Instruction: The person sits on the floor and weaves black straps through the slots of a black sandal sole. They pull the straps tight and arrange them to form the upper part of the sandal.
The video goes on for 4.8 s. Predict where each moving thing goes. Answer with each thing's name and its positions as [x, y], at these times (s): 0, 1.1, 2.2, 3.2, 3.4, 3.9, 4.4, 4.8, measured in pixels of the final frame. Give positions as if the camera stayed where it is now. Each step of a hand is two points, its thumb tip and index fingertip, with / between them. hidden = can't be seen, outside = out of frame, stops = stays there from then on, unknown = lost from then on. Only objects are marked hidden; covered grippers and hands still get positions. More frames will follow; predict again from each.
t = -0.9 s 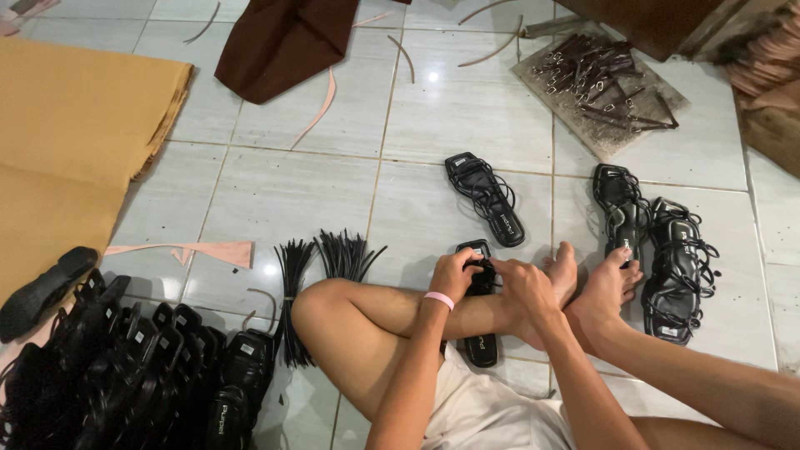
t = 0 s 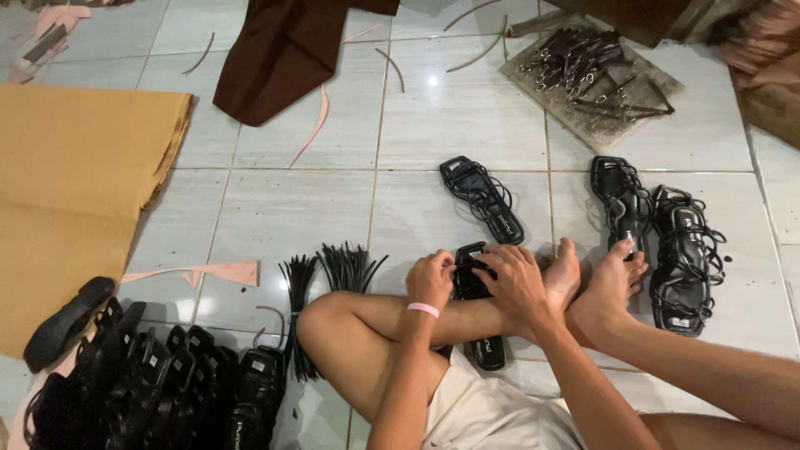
black sandal straps: [466, 266] [478, 268] [478, 269] [480, 270] stops
left hand: [453, 265]/[451, 261] [449, 279]/[469, 280] [471, 274]/[470, 273] [469, 274]/[469, 260] [471, 277]/[471, 264] [474, 278]/[472, 269] [477, 280]/[486, 257] [482, 278]/[480, 261]
right hand: [480, 273]/[481, 258] [486, 269]/[479, 254] [485, 272]/[480, 257] [491, 276]/[488, 257] [491, 276]/[488, 258] [502, 273]/[487, 257] [494, 268]/[491, 258] [493, 265]/[490, 257]

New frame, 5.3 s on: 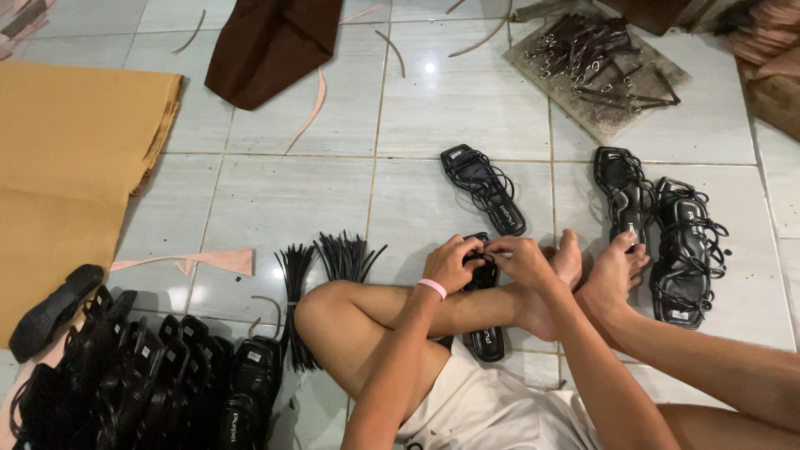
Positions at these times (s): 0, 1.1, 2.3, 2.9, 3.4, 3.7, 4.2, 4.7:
left hand: [480, 262]/[479, 251] [474, 266]/[482, 245] [474, 247]/[473, 249] [471, 249]/[468, 253] [475, 243]/[470, 250] [472, 240]/[468, 252] [472, 244]/[466, 254] [478, 257]/[479, 244]
right hand: [493, 255]/[488, 246] [493, 241]/[489, 233] [481, 259]/[481, 247] [479, 261]/[482, 251] [476, 254]/[478, 243] [475, 258]/[479, 247] [483, 267]/[485, 251] [500, 269]/[488, 257]

